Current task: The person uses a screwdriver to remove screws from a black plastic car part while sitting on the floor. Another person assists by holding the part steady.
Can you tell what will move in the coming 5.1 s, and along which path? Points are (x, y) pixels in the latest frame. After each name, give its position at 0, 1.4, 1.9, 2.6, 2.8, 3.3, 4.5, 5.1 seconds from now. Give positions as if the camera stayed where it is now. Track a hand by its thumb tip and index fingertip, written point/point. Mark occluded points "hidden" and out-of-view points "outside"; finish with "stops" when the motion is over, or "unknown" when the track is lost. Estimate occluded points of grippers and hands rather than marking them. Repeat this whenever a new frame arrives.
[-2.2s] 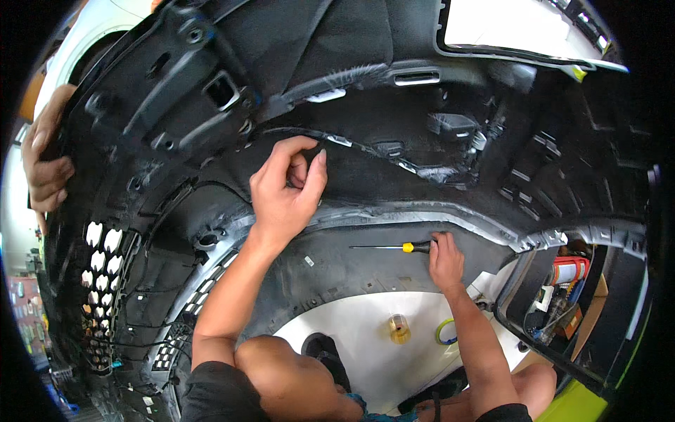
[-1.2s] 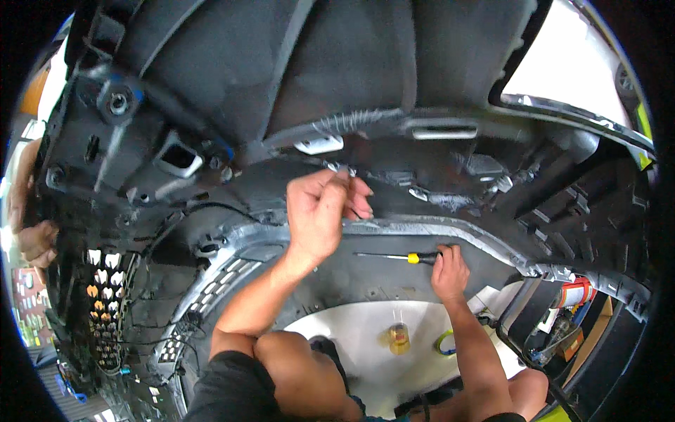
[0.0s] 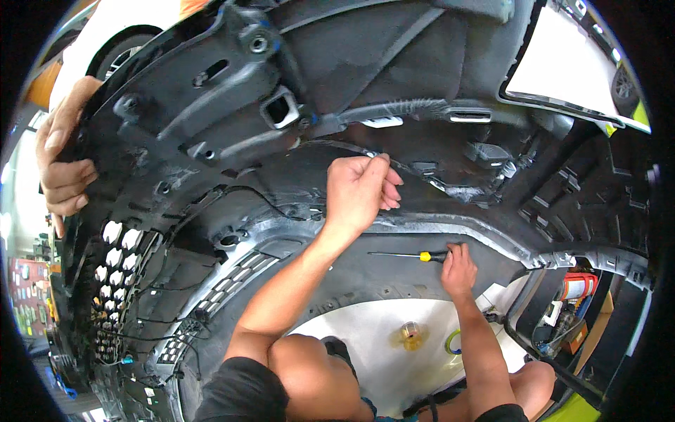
left hand: (383, 154)/(395, 181) (381, 141)/(379, 156) (375, 135)/(386, 158) (388, 138)/(393, 160) (387, 141)/(388, 161) (441, 171)/(431, 187) (374, 141)/(381, 158) (378, 143)/(389, 159)
right hand: (449, 254)/(451, 247) (443, 244)/(447, 240) (445, 243)/(449, 240) (445, 246)/(449, 243) (444, 247)/(448, 244) (442, 243)/(446, 242) stops

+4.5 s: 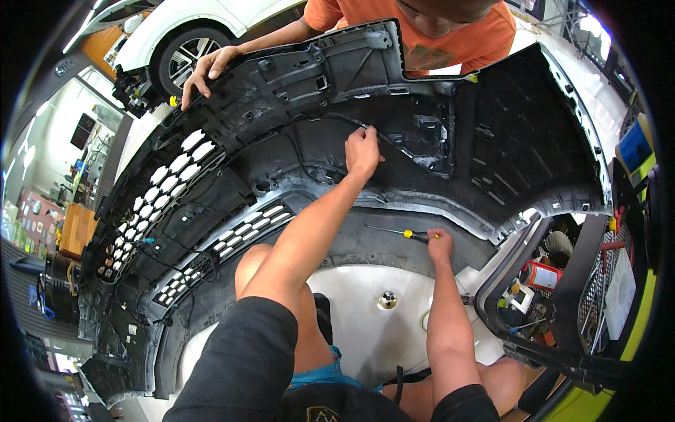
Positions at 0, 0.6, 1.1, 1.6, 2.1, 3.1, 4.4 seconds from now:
yellow and black screwdriver: (407, 233) (410, 232) (398, 206) (393, 130) (387, 130) (379, 120) (372, 106)
left hand: (371, 127)/(376, 141) (374, 128)/(381, 141) (392, 153)/(376, 161) (331, 96)/(352, 97) (338, 95)/(349, 91) (332, 93)/(342, 89) (395, 123)/(415, 86)
right hand: (428, 230)/(431, 232) (430, 230)/(433, 232) (418, 198)/(421, 197) (435, 161)/(444, 151) (415, 162)/(426, 153) (402, 113)/(407, 127) (400, 138)/(417, 76)

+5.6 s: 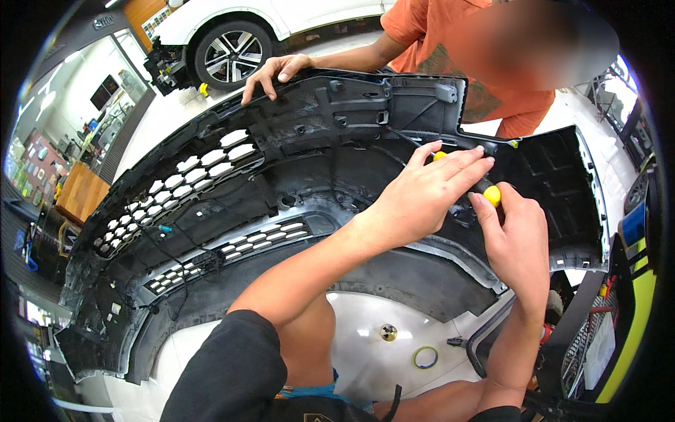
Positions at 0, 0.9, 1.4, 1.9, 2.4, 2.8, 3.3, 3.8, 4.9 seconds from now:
yellow and black screwdriver: (439, 157) (455, 166) (472, 179) (462, 163) (453, 152) (451, 156) (455, 155) (465, 160) (455, 166)
left hand: (455, 191)/(487, 162) (439, 177)/(455, 156) (451, 186)/(472, 169) (447, 172)/(475, 155) (445, 166)/(456, 140) (454, 160)/(455, 144) (450, 158)/(458, 139) (385, 152)/(371, 136) (382, 127)/(395, 129)
right hand: (476, 197)/(494, 213) (459, 196)/(485, 196) (473, 192)/(496, 187) (480, 186)/(493, 152) (481, 180)/(479, 160) (484, 167)/(490, 157) (488, 184)/(498, 145) (500, 192)/(478, 168) (485, 193)/(478, 178)

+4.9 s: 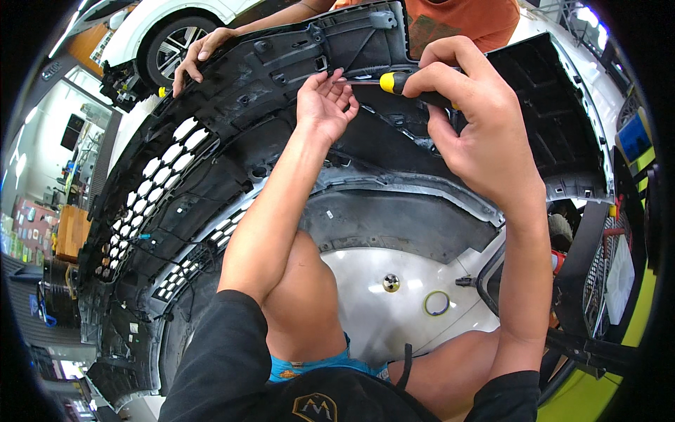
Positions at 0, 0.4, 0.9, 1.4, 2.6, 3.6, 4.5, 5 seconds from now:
yellow and black screwdriver: (389, 82) (424, 73) (439, 74) (438, 73) (452, 80) (450, 88) (458, 90) (460, 88)
right hand: (438, 106)/(419, 88) (475, 99)/(462, 79) (491, 101)/(483, 78) (490, 98)/(482, 77) (501, 97)/(492, 75) (498, 104)/(487, 82) (505, 105)/(495, 82) (507, 102)/(496, 76)

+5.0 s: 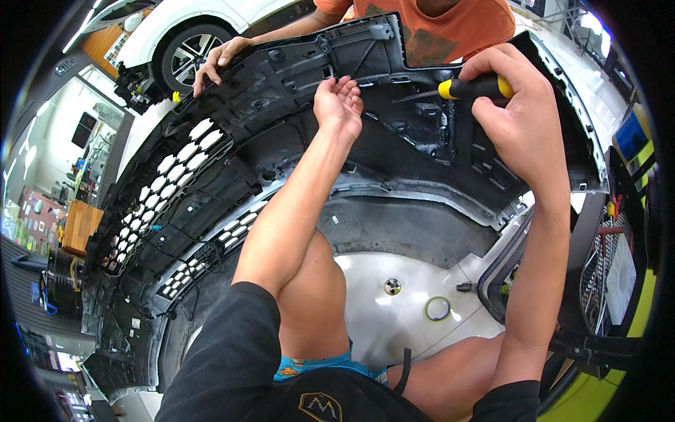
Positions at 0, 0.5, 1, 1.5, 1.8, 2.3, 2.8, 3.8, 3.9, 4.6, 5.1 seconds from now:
yellow and black screwdriver: (446, 90) (403, 78) (366, 72) (336, 69) (339, 67) (338, 65) (340, 65) (321, 61) (304, 68) (315, 62) (314, 65)
left hand: (331, 76)/(345, 76) (396, 273)/(389, 266) (397, 285)/(390, 280) (281, 71)/(299, 63) (291, 61)/(305, 52) (293, 56)/(310, 50) (296, 65)/(301, 57) (306, 64)/(321, 59) (304, 62)/(327, 56) (299, 54)/(337, 40) (299, 59)/(326, 38)

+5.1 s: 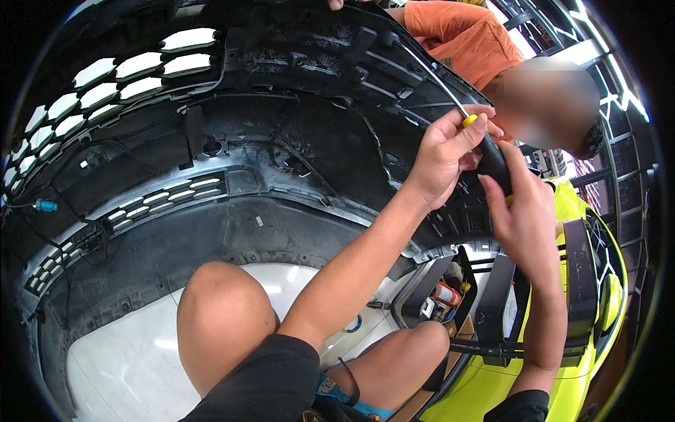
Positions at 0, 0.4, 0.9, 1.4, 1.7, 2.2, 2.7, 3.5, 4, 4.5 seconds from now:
yellow and black screwdriver: (470, 122) (479, 122) (481, 123) (485, 121) (483, 122) (485, 125) (479, 126) (476, 136) (479, 137) (483, 132)
left hand: (481, 117)/(493, 115) (496, 124)/(499, 118) (490, 123)/(498, 116) (497, 127)/(500, 119) (497, 125)/(501, 116) (501, 129)/(505, 122) (493, 121)/(500, 120) (498, 145)/(502, 137) (487, 144)/(502, 118) (494, 144)/(495, 106)
right hand: (490, 178)/(497, 147) (537, 167)/(485, 180) (509, 179)/(518, 157) (548, 167)/(505, 179) (515, 181)/(519, 163) (544, 172)/(510, 165) (540, 186)/(515, 158) (517, 195)/(529, 159) (512, 191)/(529, 158) (508, 186)/(534, 148)

